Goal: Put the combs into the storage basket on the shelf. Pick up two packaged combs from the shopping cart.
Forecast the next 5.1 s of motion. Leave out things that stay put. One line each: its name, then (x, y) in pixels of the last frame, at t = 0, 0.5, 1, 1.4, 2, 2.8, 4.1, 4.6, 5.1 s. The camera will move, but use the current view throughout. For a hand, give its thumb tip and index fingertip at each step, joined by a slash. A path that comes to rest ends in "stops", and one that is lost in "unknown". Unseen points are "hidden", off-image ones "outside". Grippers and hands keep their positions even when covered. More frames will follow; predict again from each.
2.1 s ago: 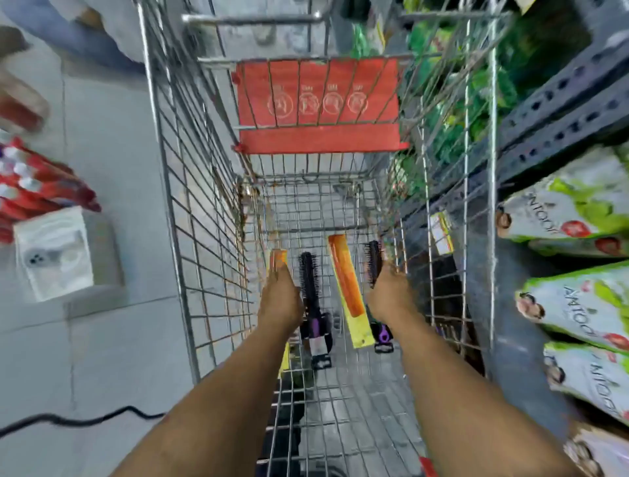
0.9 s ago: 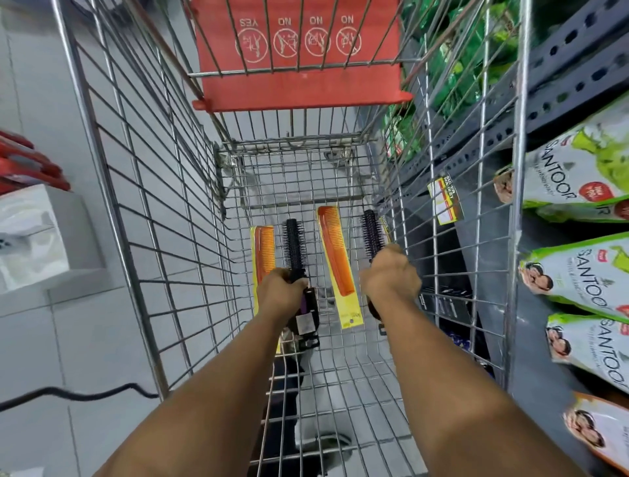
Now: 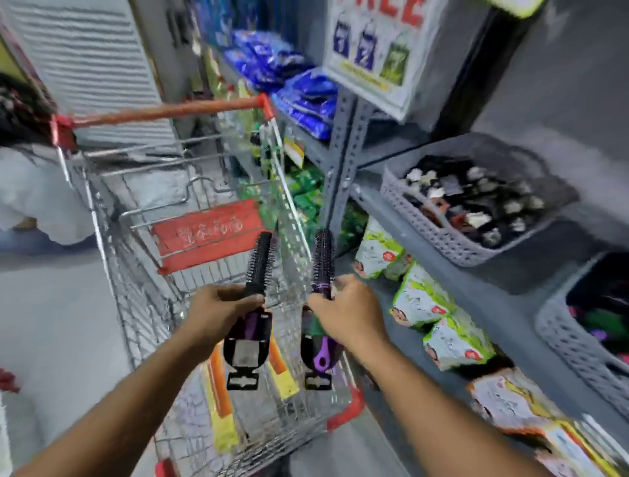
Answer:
black and purple round hairbrush with white sticker: (253, 307) (516, 306) outside outside outside outside outside hidden hidden
black and purple round hairbrush with green band: (320, 305) (608, 348) outside outside outside outside outside outside hidden
left hand: (263, 300)/(262, 301) (527, 300)/(497, 296) outside outside outside outside outside (484, 206)/(474, 165) (235, 238)/(216, 212)
right hand: (311, 294)/(326, 293) (592, 317)/(601, 344) outside outside outside outside outside (555, 238)/(586, 210) (307, 248)/(325, 213)

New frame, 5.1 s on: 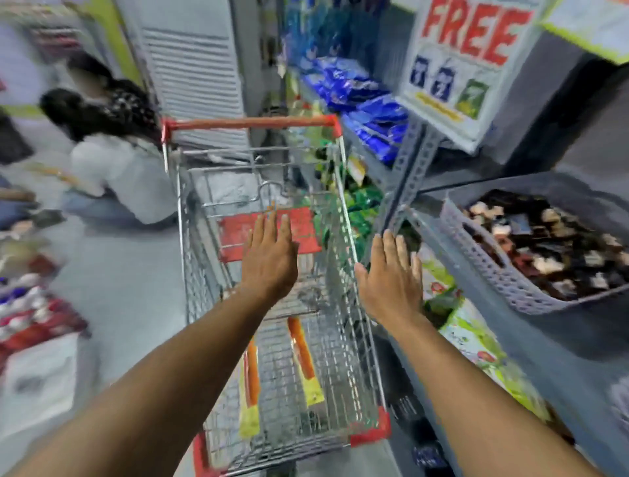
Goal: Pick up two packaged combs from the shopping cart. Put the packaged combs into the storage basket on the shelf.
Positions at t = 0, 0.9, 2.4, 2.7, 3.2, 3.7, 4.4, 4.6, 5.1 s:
orange comb in yellow package: (250, 386) (251, 376) (262, 326) (272, 308) (416, 345) outside outside outside outside
orange comb in yellow package: (306, 360) (303, 355) (308, 312) (323, 307) (486, 365) outside hidden outside outside
left hand: (293, 240)/(281, 214) (248, 379)/(243, 380) (267, 323)/(267, 324) (279, 306)/(278, 307) (415, 329)/(421, 329) outside outside outside outside
right hand: (358, 261)/(382, 232) (307, 364)/(311, 361) (311, 313)/(315, 316) (327, 317)/(323, 321) (471, 376)/(463, 369) outside unknown

